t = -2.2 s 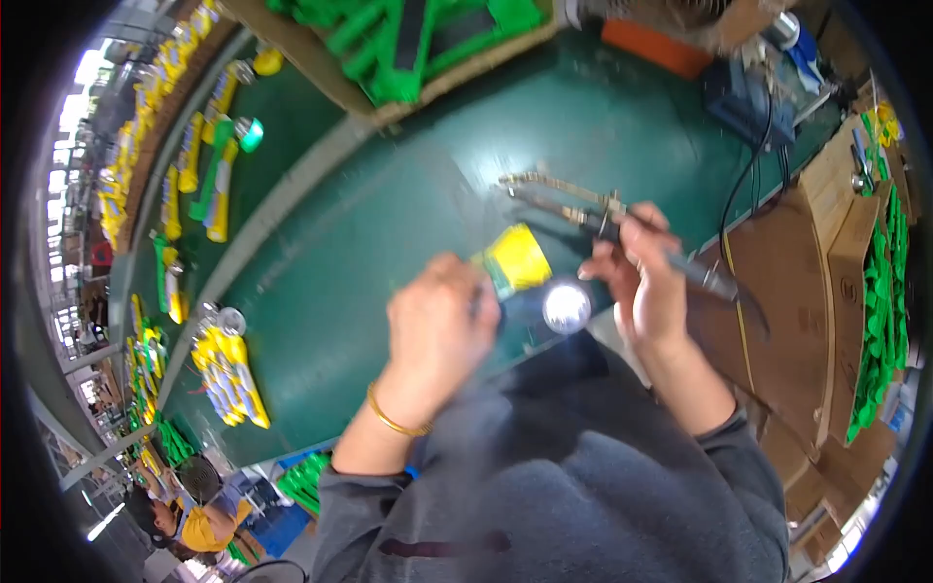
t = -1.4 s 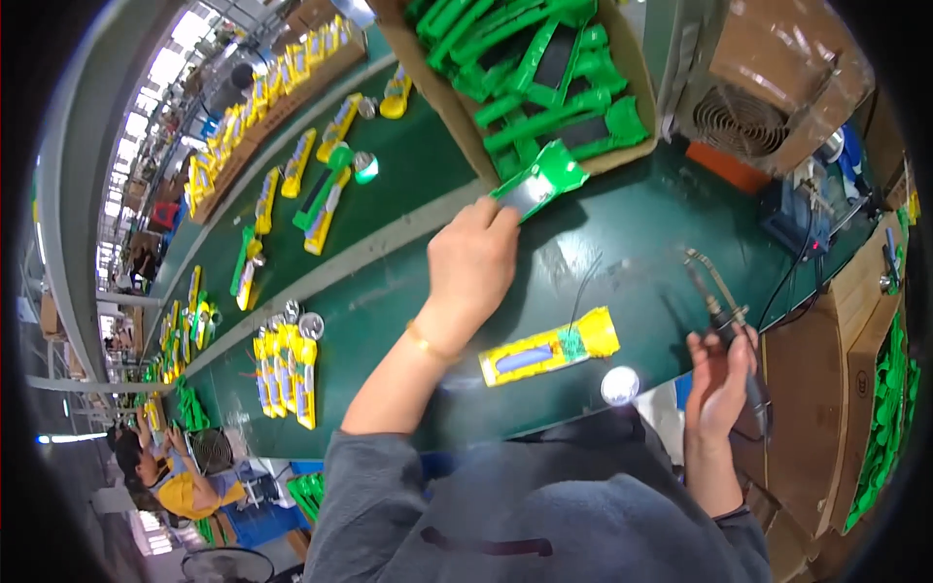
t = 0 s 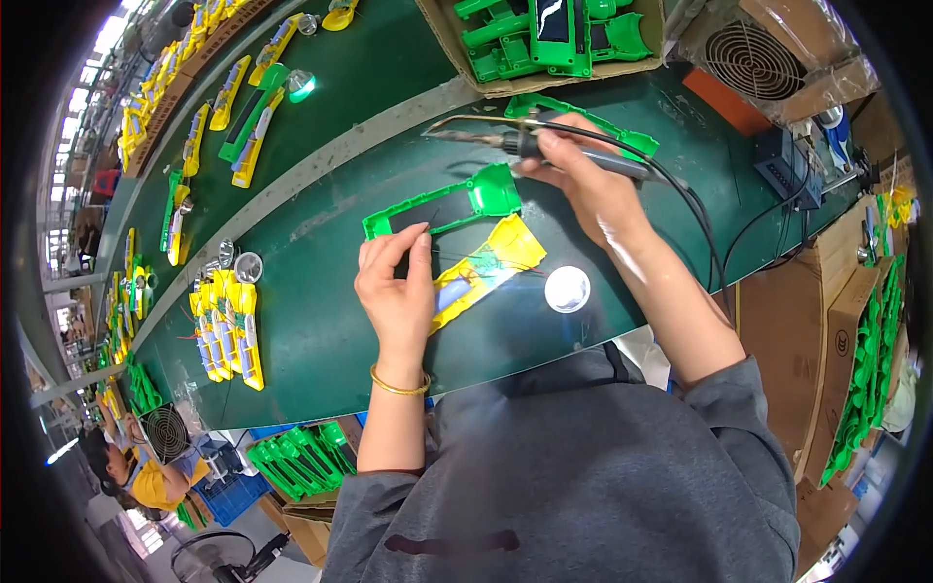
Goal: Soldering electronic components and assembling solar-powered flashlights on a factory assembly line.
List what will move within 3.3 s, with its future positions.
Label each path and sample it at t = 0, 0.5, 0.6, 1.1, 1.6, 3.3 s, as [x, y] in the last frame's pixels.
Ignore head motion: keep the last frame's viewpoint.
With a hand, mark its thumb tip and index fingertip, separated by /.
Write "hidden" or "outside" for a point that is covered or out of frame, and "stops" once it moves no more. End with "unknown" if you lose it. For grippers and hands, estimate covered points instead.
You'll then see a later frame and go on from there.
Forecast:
soldering iron with solder feed tube: [542, 147] [630, 249] [616, 255] [599, 262] [591, 260] [653, 235]
green flashlight shell with solar panel: [442, 207] [536, 257] stops
left hand: [422, 240]/[422, 231] [470, 277]/[471, 277] [474, 279]/[473, 283] [476, 274]/[474, 268] [480, 270]/[478, 275] [571, 261]/[571, 256]
right hand: [547, 138]/[540, 138] [646, 245]/[641, 235] [627, 253]/[625, 245] [596, 267]/[601, 255] [586, 268]/[592, 256] [673, 233]/[656, 229]

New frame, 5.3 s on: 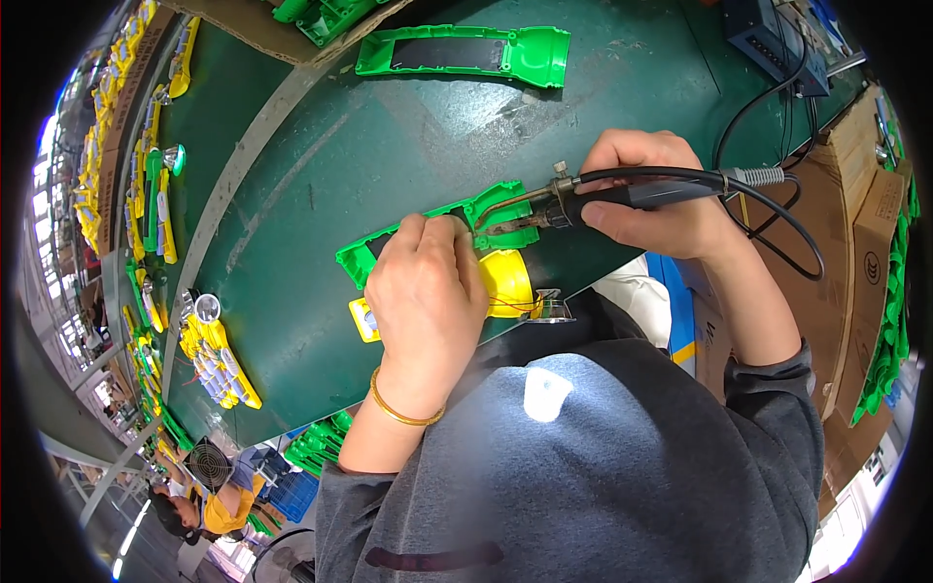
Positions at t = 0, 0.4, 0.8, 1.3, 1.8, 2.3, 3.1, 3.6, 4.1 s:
soldering iron with solder feed tube: [601, 201] [626, 194] [614, 199] [647, 176] [650, 179] [641, 168] [639, 159] [653, 140] [626, 120]
left hand: [455, 242]/[455, 243] [458, 239]/[458, 240] [464, 240]/[463, 238] [469, 234]/[469, 235] [479, 230]/[479, 231] [490, 230]/[482, 226] [501, 226]/[492, 222] [502, 209]/[496, 216] [509, 195]/[501, 198]
right hand: [588, 219]/[598, 196] [618, 211]/[624, 190] [603, 212]/[609, 192] [634, 189]/[636, 167] [677, 179]/[649, 167] [670, 163]/[638, 150] [667, 156]/[641, 146] [672, 144]/[660, 117] [655, 117]/[646, 109]

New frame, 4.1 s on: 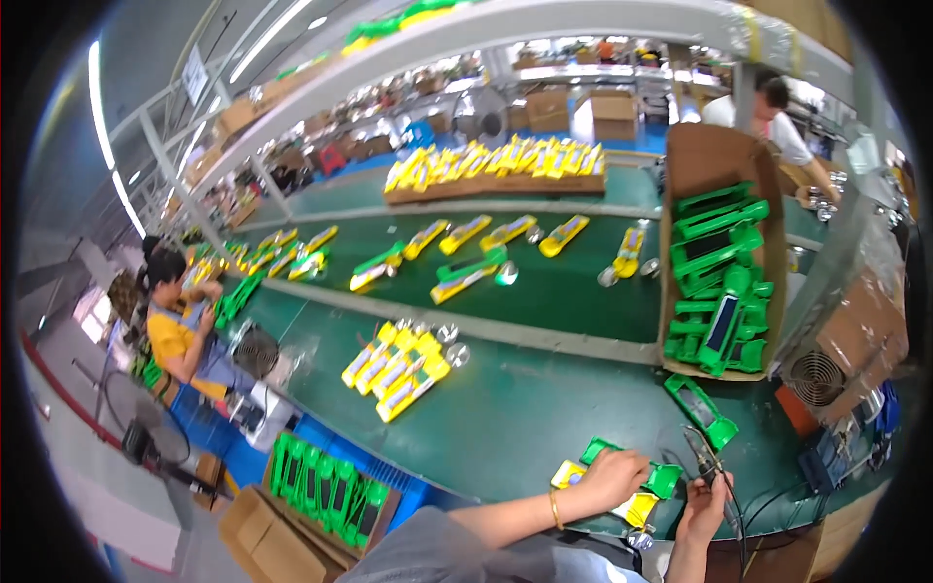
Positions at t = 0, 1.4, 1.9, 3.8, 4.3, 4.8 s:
right hand: [723, 477]/[721, 473] [695, 491]/[702, 481] [706, 494]/[712, 485] [725, 468]/[725, 468] [706, 471]/[699, 467] [708, 476]/[700, 470]

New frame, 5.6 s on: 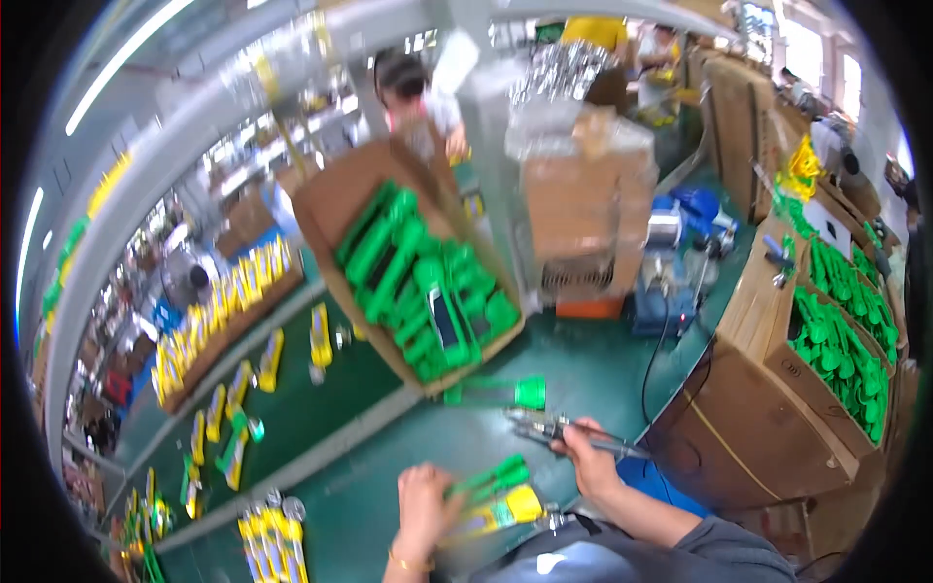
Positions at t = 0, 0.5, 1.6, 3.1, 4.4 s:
soldering iron with solder feed tube: [576, 436] [583, 414] [585, 416] [498, 449] [562, 496]
yellow flashlight half with circuit board and reflector: [493, 517] [451, 501] [314, 414] stops
green flashlight shell with solar panel: [485, 481] [456, 484] [308, 399] stops
yellow flashlight half with circuit board and reflector: [293, 551] [293, 551] [315, 538] [471, 487] [481, 487]
left hand: [463, 496]/[453, 490] [439, 510]/[433, 480] [332, 557]/[314, 541] [484, 493]/[485, 486] [482, 502]/[479, 498]
right hand: [564, 434]/[565, 430] [578, 412]/[579, 414] [597, 413]/[588, 411] [506, 442]/[499, 441] [561, 504]/[566, 490]

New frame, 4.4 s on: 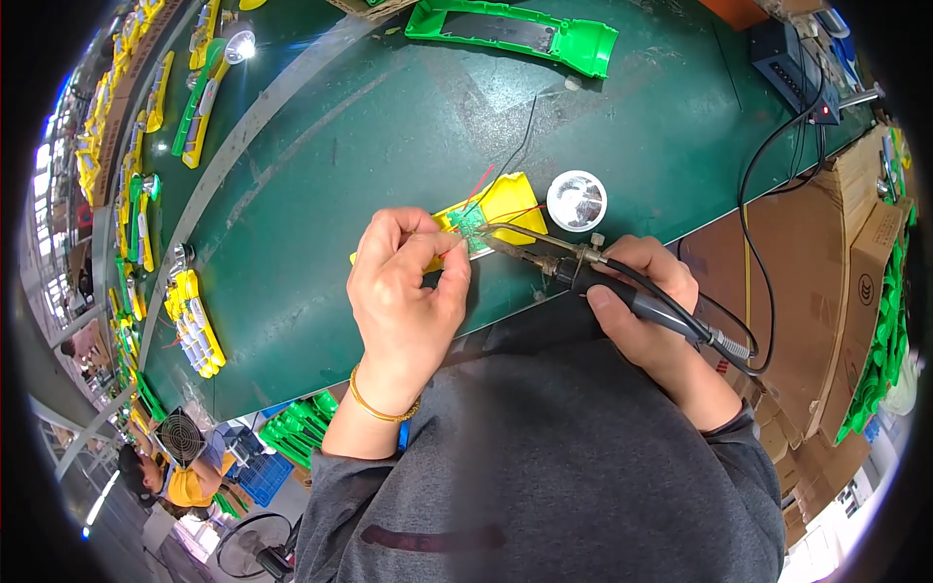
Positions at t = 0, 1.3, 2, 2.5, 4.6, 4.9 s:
soldering iron with solder feed tube: [595, 281] [612, 272] [619, 230] [632, 226] [654, 227] [652, 232]
yellow flashlight half with circuit board and reflector: [455, 229] [461, 228] [500, 205] stops
left hand: [452, 251]/[449, 245] [445, 250]/[446, 239] [447, 299]/[443, 283] [479, 251]/[487, 239] [495, 233]/[487, 232] [498, 235]/[488, 233]
right hand: [590, 297]/[604, 273] [610, 278]/[622, 257] [616, 241]/[623, 221] [646, 225]/[642, 209] [648, 241]/[660, 220] [645, 242]/[661, 223]

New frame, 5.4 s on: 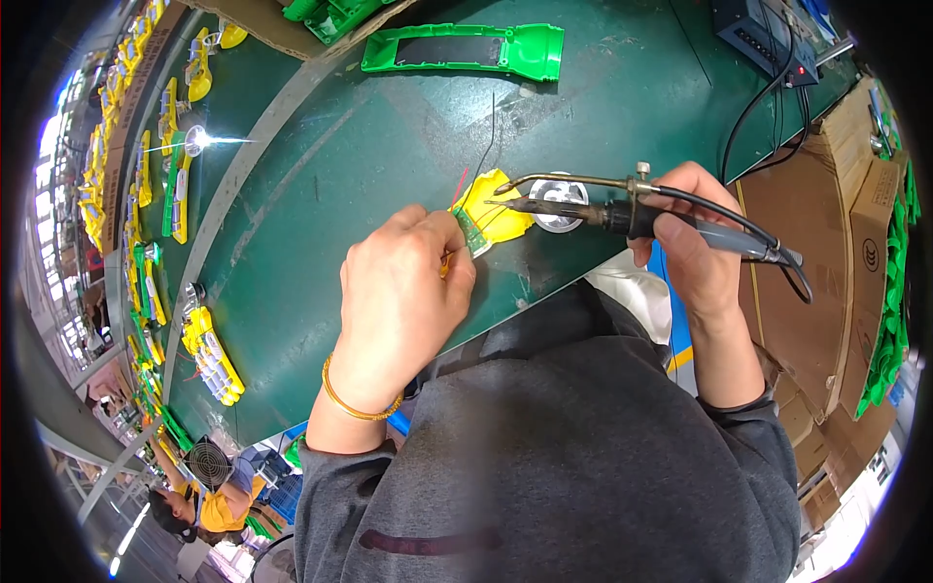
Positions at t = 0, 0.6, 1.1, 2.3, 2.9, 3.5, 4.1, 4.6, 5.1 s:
soldering iron with solder feed tube: [641, 220] [699, 210] [674, 131] [522, 225] [524, 219] [553, 200] [598, 173] [586, 152] [666, 152]
green flashlight shell with solar panel: [462, 51] [439, 119] [487, 215] stops
left hand: [455, 252]/[446, 255] [381, 168]/[381, 165] [518, 163]/[510, 148] [396, 267]/[398, 267] [405, 251]/[403, 255] [412, 245]/[408, 249] [347, 232]/[337, 215] [519, 224]/[520, 208] [522, 203]/[521, 205]
right hand: [656, 218]/[649, 200] [723, 208]/[701, 194] [710, 127]/[672, 114] [523, 231]/[531, 211] [514, 230]/[521, 212] [548, 212]/[550, 197] [590, 171]/[593, 160] [607, 134]/[588, 140] [689, 143]/[673, 139]

